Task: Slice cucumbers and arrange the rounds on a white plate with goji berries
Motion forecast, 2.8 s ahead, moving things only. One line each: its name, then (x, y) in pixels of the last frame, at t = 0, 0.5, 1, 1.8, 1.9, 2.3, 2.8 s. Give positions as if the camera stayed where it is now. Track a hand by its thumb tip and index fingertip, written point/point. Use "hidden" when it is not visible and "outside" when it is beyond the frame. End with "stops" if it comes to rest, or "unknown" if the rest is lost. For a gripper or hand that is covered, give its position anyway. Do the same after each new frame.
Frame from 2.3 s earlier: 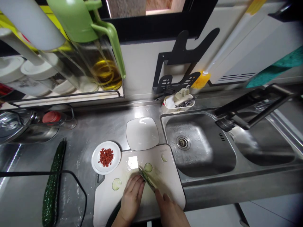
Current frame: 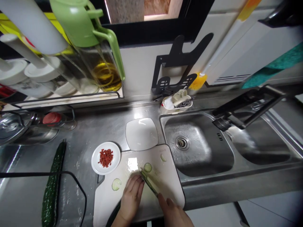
kitchen knife: (152, 187) hidden hidden hidden (154, 190) (156, 176) (162, 180)
left hand: (141, 183)/(144, 178) (141, 184)/(144, 179) (141, 184)/(144, 178) (141, 183)/(144, 177) (140, 184)/(142, 178) (154, 194)/(155, 184) (157, 180)/(158, 171)

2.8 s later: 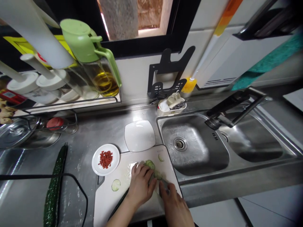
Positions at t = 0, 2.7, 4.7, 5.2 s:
kitchen knife: (160, 179) (150, 187) (153, 190) hidden
left hand: (154, 178)/(155, 170) (139, 184)/(142, 178) stops
right hand: (173, 198)/(161, 183) (166, 207)/(155, 195) (168, 210)/(155, 197) unknown

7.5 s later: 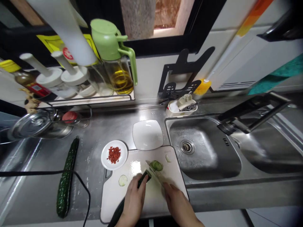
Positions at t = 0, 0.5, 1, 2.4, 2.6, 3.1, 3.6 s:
kitchen knife: (158, 177) (157, 179) (159, 182) (167, 193) (167, 193) (165, 190) (159, 187)
cucumber with a cut end: (123, 204) (100, 204) stops
cucumber slice: hidden hidden hidden (151, 164) (152, 165) (146, 175) (146, 175)
left hand: (143, 185)/(147, 175) (102, 183)/(98, 174) (109, 179)/(98, 174) (149, 165)/(150, 160) (148, 165)/(150, 163) (141, 176)/(143, 174) (140, 175)/(143, 178)
right hand: (169, 191)/(161, 186) (171, 193)/(163, 184) (172, 193)/(166, 184) (185, 213)/(173, 201) (186, 214)/(173, 201) (181, 207)/(171, 199) (174, 207)/(163, 201)

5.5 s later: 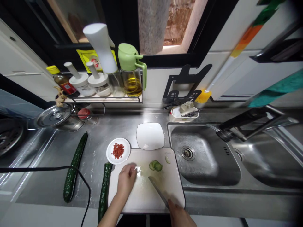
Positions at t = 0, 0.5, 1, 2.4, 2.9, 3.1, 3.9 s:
kitchen knife: hidden (162, 194) (162, 193) (166, 192) (167, 189) (162, 191) (157, 189)
cucumber slice: hidden (157, 166) (156, 166) (154, 165) (146, 176) stops
left hand: (134, 169)/(136, 167) (154, 169)/(155, 167) (153, 169)/(156, 169) (150, 164)/(153, 163) (143, 173)/(150, 172) (143, 173)/(144, 171) (140, 173)/(143, 175)

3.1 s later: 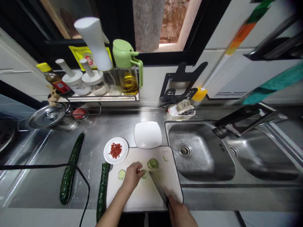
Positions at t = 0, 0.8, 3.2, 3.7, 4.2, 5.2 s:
kitchen knife: (160, 189) (155, 187) hidden hidden (159, 192) (152, 184)
cucumber slice: (144, 175) (144, 173) (122, 173) stops
cucumber slice: hidden hidden (156, 164) (154, 164) (141, 172) (141, 172)
left hand: (142, 171)/(143, 170) (138, 172)/(142, 173) (155, 166)/(157, 166) (151, 162)/(155, 162) (139, 171)/(140, 173) (135, 171)/(138, 174)
right hand: (172, 205)/(165, 203) (169, 206)/(159, 199) unknown

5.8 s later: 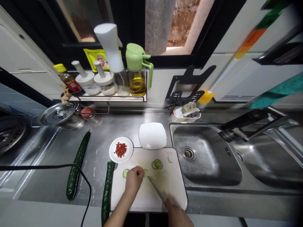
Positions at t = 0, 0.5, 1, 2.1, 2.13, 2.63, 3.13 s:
kitchen knife: (159, 191) (159, 192) hidden (161, 193) (161, 193) (157, 185) (156, 185)
cucumber slice: (145, 173) (127, 173) hidden (126, 173) stops
cucumber slice: hidden hidden hidden (155, 168) (154, 168) (147, 172) (147, 172)
left hand: (141, 171)/(143, 174) (123, 172)/(124, 173) (134, 168)/(135, 166) (150, 169)/(153, 168) (148, 170)/(151, 169) (141, 172)/(144, 172) (141, 172)/(144, 172)

